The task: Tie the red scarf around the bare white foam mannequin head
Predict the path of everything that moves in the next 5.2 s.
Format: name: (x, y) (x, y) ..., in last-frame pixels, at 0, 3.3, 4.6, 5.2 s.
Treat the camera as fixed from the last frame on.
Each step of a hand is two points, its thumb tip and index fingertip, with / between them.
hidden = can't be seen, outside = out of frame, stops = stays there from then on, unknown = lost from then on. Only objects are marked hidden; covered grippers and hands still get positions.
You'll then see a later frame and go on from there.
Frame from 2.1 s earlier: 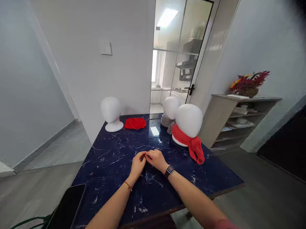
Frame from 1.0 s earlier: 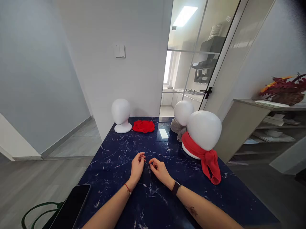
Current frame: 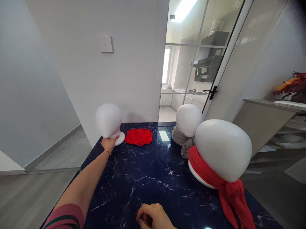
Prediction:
bright red sheer scarf: (139, 136) (199, 215) outside outside
left hand: (118, 136)/(110, 136) outside/(113, 206) outside unknown
right hand: (142, 224)/(136, 224) (235, 179)/(219, 180) outside/(218, 210) outside

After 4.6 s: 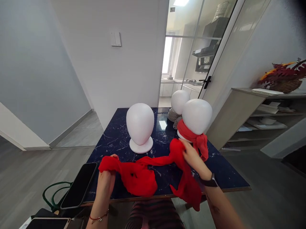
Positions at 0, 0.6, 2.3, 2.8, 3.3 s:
bright red sheer scarf: (149, 170) (150, 176) (151, 123) (150, 114) (155, 125)
left hand: (113, 160)/(115, 158) (119, 176)/(137, 170) (112, 148)/(116, 146) unknown
right hand: (186, 147)/(185, 139) (144, 180)/(142, 181) (184, 103)/(185, 107) (211, 96)/(208, 99) (241, 106)/(235, 108)

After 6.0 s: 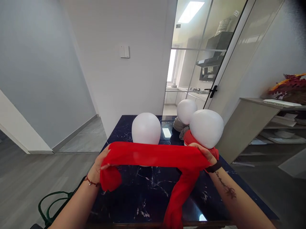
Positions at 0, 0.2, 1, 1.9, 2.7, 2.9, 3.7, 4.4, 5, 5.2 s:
bright red sheer scarf: (155, 155) (157, 134) (174, 156) (172, 159) (153, 167) (154, 167) (158, 173) (171, 182) (145, 192) (145, 183)
left hand: (117, 149)/(114, 152) (114, 132)/(112, 137) (122, 138)/(124, 133) (118, 149)/(119, 144) (152, 191)/(147, 180) (151, 190)/(143, 175) (154, 170)/(154, 165) (155, 175)/(152, 168) unknown

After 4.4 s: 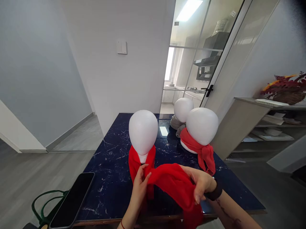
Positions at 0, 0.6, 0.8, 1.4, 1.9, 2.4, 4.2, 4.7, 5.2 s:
bright red sheer scarf: (167, 178) (141, 187) (142, 179) (156, 154) (152, 114) (148, 107) (164, 160) (164, 165) (147, 175)
right hand: (199, 206)/(164, 175) (157, 211)/(140, 191) (164, 199)/(144, 190) (198, 142)/(193, 151) (178, 94)/(172, 110) (167, 84)/(166, 90) (184, 104)/(185, 102) (189, 134)/(192, 142) (137, 176)/(138, 175)

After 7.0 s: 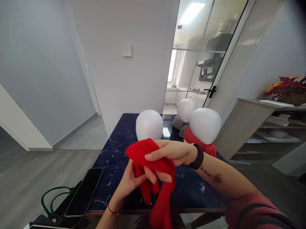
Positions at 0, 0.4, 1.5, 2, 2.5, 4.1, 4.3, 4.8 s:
bright red sheer scarf: (149, 160) (150, 156) (141, 157) (143, 160) (145, 160) (152, 166) (153, 169) (152, 167)
left hand: (146, 174)/(143, 157) (132, 150)/(128, 165) (130, 131)/(131, 129) (138, 138)/(138, 133) (140, 150)/(141, 136) (150, 152)/(141, 136) unknown
right hand: (146, 155)/(152, 177) (156, 140)/(156, 163) unknown

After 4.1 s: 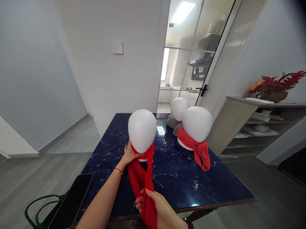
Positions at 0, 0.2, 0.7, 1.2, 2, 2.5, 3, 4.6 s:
bright red sheer scarf: (145, 169) (145, 172) (145, 169) (140, 167) (137, 170) (138, 167) (138, 167) (141, 164)
right hand: (145, 188)/(142, 192) (148, 188)/(143, 187) (154, 177)/(148, 177) (151, 174)/(149, 176) (139, 174)/(139, 171) (144, 170)/(143, 178) (136, 175)/(134, 171) (137, 180)/(142, 160)

